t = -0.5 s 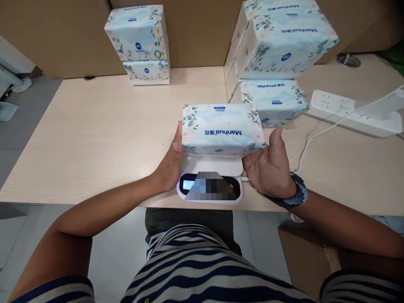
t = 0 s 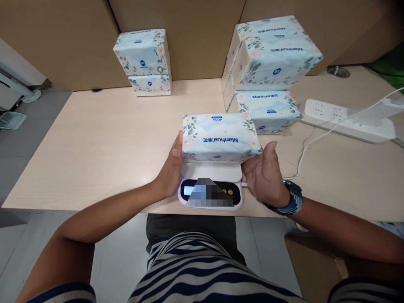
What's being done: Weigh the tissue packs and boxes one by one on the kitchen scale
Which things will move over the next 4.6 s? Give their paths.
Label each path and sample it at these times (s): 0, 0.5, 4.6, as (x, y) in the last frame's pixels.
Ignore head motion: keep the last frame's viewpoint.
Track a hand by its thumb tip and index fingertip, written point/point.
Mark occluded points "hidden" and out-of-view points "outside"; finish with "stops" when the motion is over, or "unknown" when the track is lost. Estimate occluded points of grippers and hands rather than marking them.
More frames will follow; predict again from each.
floral Manhua tissue pack: (221, 137) (221, 137) (207, 138)

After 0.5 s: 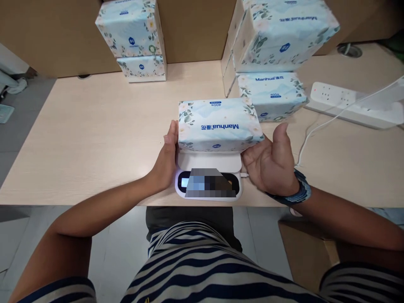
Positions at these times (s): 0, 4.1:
floral Manhua tissue pack: (218, 125) (203, 126)
right hand: (285, 120)/(230, 112) (225, 152)/(247, 83)

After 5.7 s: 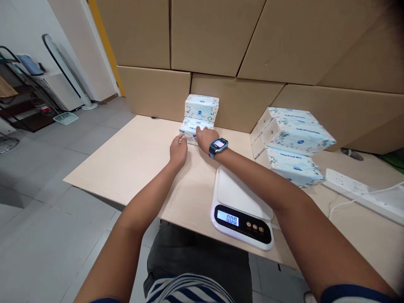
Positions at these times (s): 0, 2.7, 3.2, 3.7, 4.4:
floral Manhua tissue pack: (194, 130) (207, 128) stops
floral Manhua tissue pack: (294, 167) (246, 172) (240, 174) (239, 172) (191, 112)
right hand: (193, 142)/(197, 134) (299, 180)/(280, 157) unknown

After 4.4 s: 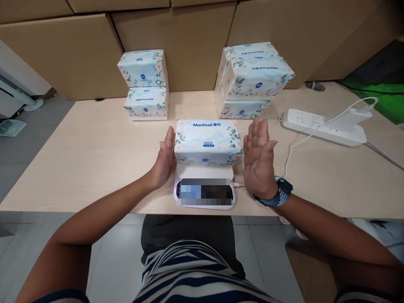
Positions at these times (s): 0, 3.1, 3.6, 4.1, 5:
floral Manhua tissue pack: (257, 76) (257, 76) (257, 76) (263, 33) (213, 142)
left hand: (158, 136)/(172, 122) (131, 38)/(164, 43) (224, 40)/(213, 60) (134, 74)/(200, 65) (157, 152)/(173, 134)
right hand: (270, 147)/(264, 115) (323, 46)/(319, 41) unknown

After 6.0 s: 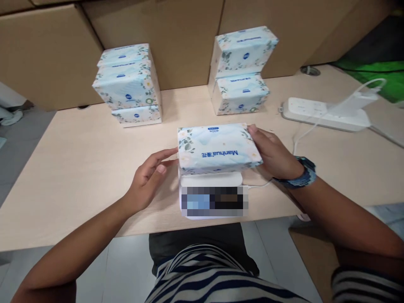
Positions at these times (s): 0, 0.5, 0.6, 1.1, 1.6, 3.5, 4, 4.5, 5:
floral Manhua tissue pack: (218, 148) (213, 146) (213, 146) (222, 145) (224, 147) (220, 145) (220, 145) (220, 145) (213, 157)
left hand: (163, 167)/(175, 149) (163, 164)/(171, 147) (163, 164)/(172, 148) (167, 167)/(178, 150) (171, 169)/(180, 151) (172, 193)/(163, 134) (155, 166)/(160, 129) (141, 146)/(143, 126) unknown

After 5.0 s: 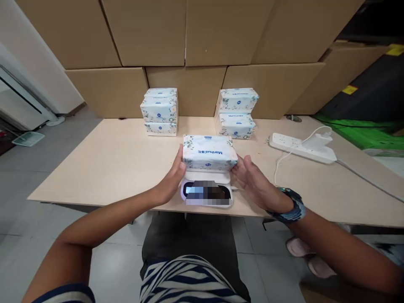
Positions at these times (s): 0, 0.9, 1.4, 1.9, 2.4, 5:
floral Manhua tissue pack: (209, 152) (160, 141) (157, 138) (158, 132) stops
floral Manhua tissue pack: (237, 126) (237, 126) (237, 126) (237, 126) (258, 107) (214, 153)
right hand: (249, 151)/(220, 145) (169, 149)/(172, 140) (166, 145)/(169, 136) (263, 115)/(264, 113) (305, 111)/(298, 93) (249, 145)/(223, 145)

